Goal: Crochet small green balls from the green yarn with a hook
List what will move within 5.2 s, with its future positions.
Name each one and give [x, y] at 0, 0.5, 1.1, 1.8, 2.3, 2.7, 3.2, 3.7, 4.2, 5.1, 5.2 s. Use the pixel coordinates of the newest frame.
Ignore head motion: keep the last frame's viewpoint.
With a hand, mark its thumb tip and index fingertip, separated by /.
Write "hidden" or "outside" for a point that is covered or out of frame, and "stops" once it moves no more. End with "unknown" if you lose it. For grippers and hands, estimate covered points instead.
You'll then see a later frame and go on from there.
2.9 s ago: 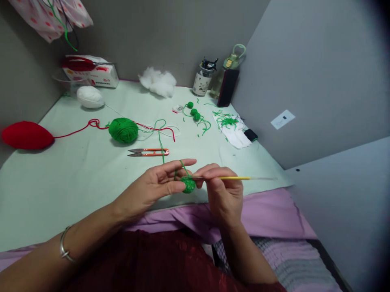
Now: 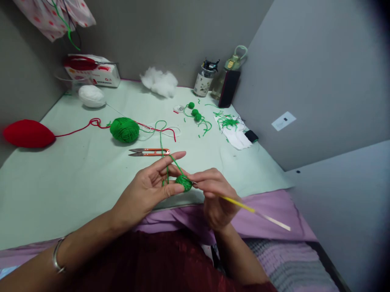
yellow-handled crochet hook: [238, 204] [213, 235] [219, 216] [231, 175] [229, 192] [227, 187] [221, 174] [191, 207] [224, 169] [200, 192] [181, 210]
small green crocheted ball: [183, 183] [184, 179] [185, 184] [177, 179] [185, 181] [183, 177] [177, 169] [172, 173] [169, 170] [172, 177] [166, 182]
left hand: [188, 184]/[187, 153] [188, 180]/[186, 152] [187, 179]/[188, 157] [182, 171]/[189, 157] [185, 173]/[190, 157] [184, 170]/[187, 149] [182, 168]/[181, 138] [172, 158]/[179, 143] [171, 163]/[176, 142] [175, 164]/[175, 143] [174, 162]/[177, 146]
right hand: [209, 190]/[199, 188] [193, 196]/[183, 196] [192, 187]/[188, 181] [214, 174]/[206, 177] [201, 177]/[194, 173] [198, 175]/[192, 173] [194, 165]/[185, 162] [181, 174]/[169, 164] [193, 163]/[183, 161] [178, 173]/[166, 165] [177, 177]/[164, 168]

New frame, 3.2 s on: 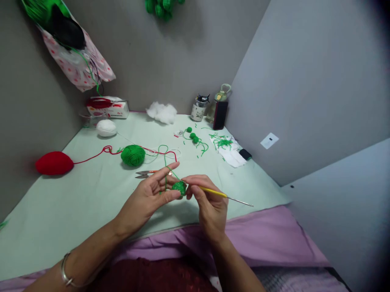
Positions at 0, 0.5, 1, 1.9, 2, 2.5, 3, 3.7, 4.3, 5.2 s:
yellow-handled crochet hook: [214, 192] [192, 221] [216, 188] [199, 208] [184, 224] [195, 209] [194, 205] [219, 182] [223, 190] [155, 144]
small green crocheted ball: [179, 189] [175, 193] [173, 191] [176, 196] [171, 201] [172, 198] [171, 198] [174, 198] [164, 201] [126, 158]
left hand: [183, 189]/[182, 162] [175, 181]/[180, 168] [175, 184]/[178, 167] [177, 185]/[177, 167] [176, 184]/[179, 169] [175, 182]/[175, 167] [174, 183]/[174, 167] [178, 183]/[179, 169] [178, 182]/[180, 170] [138, 139]/[137, 143]
right hand: [193, 185]/[185, 184] [183, 194]/[173, 186] [192, 184]/[184, 183] [180, 192]/[171, 186] [179, 197]/[169, 189] [184, 190]/[175, 186] [178, 191]/[168, 184] [203, 180]/[195, 182] [199, 186]/[189, 184] [166, 169]/[164, 170]

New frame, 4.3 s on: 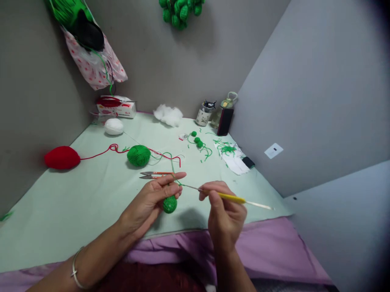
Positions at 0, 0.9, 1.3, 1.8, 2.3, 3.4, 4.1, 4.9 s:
yellow-handled crochet hook: [230, 197] [165, 146] [143, 142] [131, 166] [140, 173] [176, 162] [179, 170] [188, 153]
small green crocheted ball: [170, 204] [139, 159] [138, 156] [133, 160] [143, 169] [143, 163] [153, 167] [163, 170]
orange thread snips: [156, 174] [156, 174] [152, 171] [161, 156] [157, 163] [163, 195] stops
left hand: [186, 185]/[186, 174] [151, 141]/[148, 144] [135, 137]/[137, 141] [135, 143]/[136, 159] [141, 148]/[145, 158] [161, 159]/[161, 165] [159, 162]/[157, 170] [167, 168]/[168, 171]
right hand: [206, 191]/[197, 189] [172, 172]/[169, 173] [160, 174]/[159, 177] [164, 162]/[162, 158] [159, 166]/[158, 168] [163, 160]/[162, 167] [160, 172]/[158, 176] [172, 154]/[170, 159]

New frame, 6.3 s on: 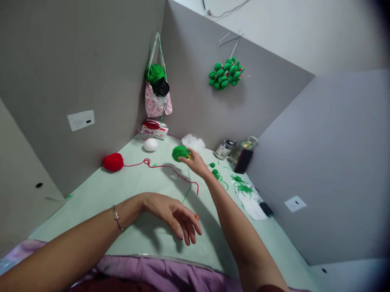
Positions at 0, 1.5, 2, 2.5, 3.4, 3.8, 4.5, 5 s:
yellow-handled crochet hook: [190, 157] hidden hidden [208, 164] [194, 169] [194, 173] [199, 173] [199, 174]
green yarn ball: [180, 153] [198, 156] stops
left hand: [181, 243]/[201, 238] [191, 218]/[198, 214] [190, 218]/[196, 214] [191, 215]/[197, 210] [183, 173]/[179, 175] stops
right hand: [179, 160]/[184, 150] [201, 167]/[204, 163] unknown

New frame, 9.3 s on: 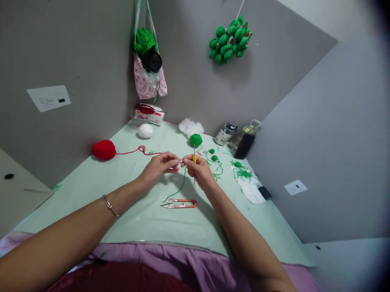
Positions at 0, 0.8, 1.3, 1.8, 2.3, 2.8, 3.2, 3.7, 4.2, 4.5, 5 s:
yellow-handled crochet hook: [194, 159] [193, 159] [195, 159] [193, 159] [194, 160] [193, 160] [193, 160] [192, 161] [203, 150] [209, 145] [193, 168]
small white stitch marker: [181, 162] [180, 163] [182, 164] [182, 164] [182, 163] [180, 162] [179, 163] [179, 163] [180, 164] [185, 165] [185, 169]
left hand: [182, 160]/[180, 162] [181, 159]/[178, 163] [183, 162]/[178, 166] [183, 165]/[178, 166] [182, 163]/[176, 165] [181, 161]/[176, 163] [179, 161]/[175, 163] [178, 159]/[175, 160] [181, 163]/[178, 164] [184, 165]/[180, 166] [186, 169]/[184, 169]

